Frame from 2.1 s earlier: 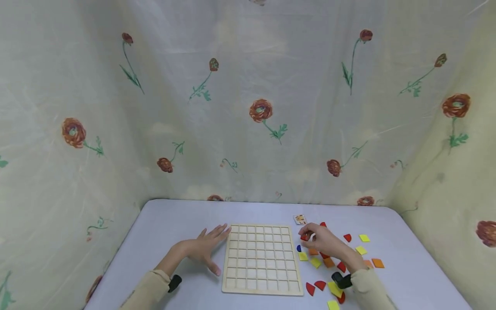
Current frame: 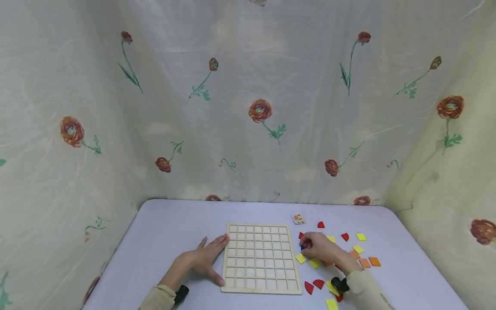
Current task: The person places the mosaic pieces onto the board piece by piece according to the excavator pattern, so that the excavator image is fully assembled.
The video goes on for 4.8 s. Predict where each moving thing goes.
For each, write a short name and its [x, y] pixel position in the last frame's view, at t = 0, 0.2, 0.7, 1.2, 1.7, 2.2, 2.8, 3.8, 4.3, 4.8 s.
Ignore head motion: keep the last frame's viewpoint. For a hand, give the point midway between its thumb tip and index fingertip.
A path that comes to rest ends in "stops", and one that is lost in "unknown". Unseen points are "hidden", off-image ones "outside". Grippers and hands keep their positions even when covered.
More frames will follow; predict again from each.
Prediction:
blue semicircle piece: [302, 247] [298, 243] [286, 242] stops
yellow square piece: [301, 258] [301, 258] [301, 258] [301, 258] [301, 258] [301, 258] [301, 258] [299, 253] [288, 254] [286, 254]
right hand: [302, 243] [298, 240] [287, 239] [286, 239] [285, 239] [297, 236] [308, 246] [299, 248] [291, 247] [289, 248]

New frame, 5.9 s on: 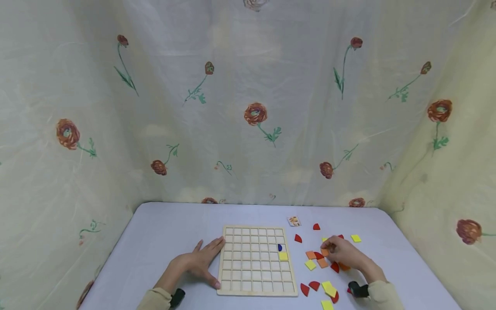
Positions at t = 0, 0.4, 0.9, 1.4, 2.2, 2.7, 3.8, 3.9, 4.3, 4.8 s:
orange square piece: [325, 252] [325, 250] [295, 244] [274, 246] stops
orange square piece: [344, 267] [344, 267] [344, 267] [344, 267] [344, 267] [344, 267] [341, 261] [338, 258] [303, 251] [275, 255]
right hand: [324, 247] [323, 245] [295, 239] [275, 241] [274, 241] [306, 242] [338, 256] [335, 253] [302, 247] [276, 250]

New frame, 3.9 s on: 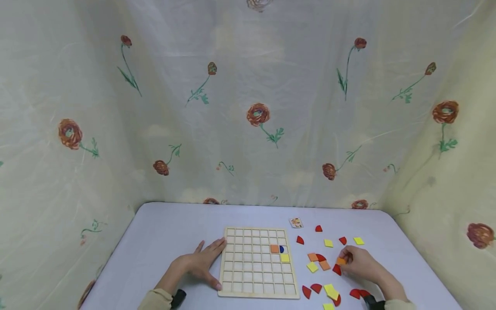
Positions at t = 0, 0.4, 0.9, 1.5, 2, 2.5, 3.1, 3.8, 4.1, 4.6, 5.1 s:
orange square piece: [341, 261] [305, 253] [277, 257] stops
orange square piece: [351, 257] [351, 257] [351, 257] [351, 257] [351, 257] [350, 256] [333, 251] [269, 255] stops
right hand: [338, 256] [304, 249] [278, 252] [278, 250] [321, 244] [348, 251] [331, 247] [271, 249] [268, 250] [267, 249] [315, 243]

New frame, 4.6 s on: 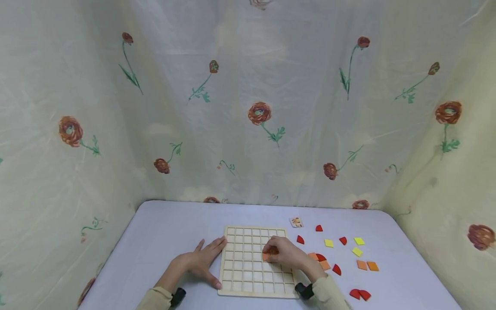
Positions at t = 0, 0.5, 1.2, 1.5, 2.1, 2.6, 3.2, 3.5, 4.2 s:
orange square piece: [362, 264] [362, 264] [362, 263] [359, 262] [304, 250] [260, 256] stops
right hand: [268, 249] [315, 243] [359, 257] [356, 257] [304, 246] [265, 250] [265, 247] [304, 244] [373, 264]

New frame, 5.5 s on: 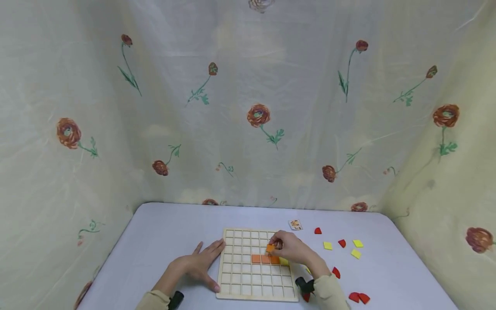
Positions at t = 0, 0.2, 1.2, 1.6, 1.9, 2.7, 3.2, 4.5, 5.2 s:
orange square piece: [270, 248] [259, 251] stops
red quarter-circle piece: [298, 242] [298, 242] [298, 242] [298, 242] [298, 241] [269, 247] [264, 250] stops
right hand: [274, 243] [264, 244] [273, 235] [299, 235] [300, 237] [271, 244] [266, 245] [317, 248] [319, 255]

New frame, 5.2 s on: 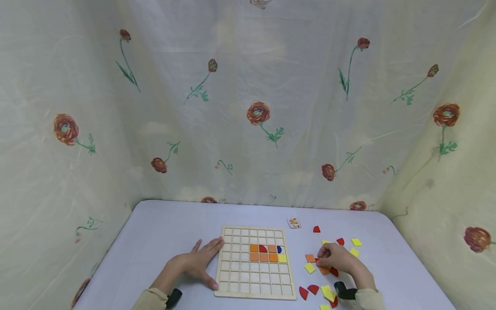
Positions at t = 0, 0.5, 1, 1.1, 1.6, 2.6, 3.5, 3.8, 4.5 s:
red quarter-circle piece: [318, 260] [321, 255] [320, 253] [320, 252] [286, 253] [254, 267] stops
yellow square piece: [310, 268] [310, 268] [310, 268] [310, 268] [310, 268] [310, 268] [310, 269] [309, 269] [290, 264]
right hand: [318, 254] [321, 251] [322, 248] [321, 248] [290, 248] [258, 261] [309, 262] [311, 263] [291, 259]

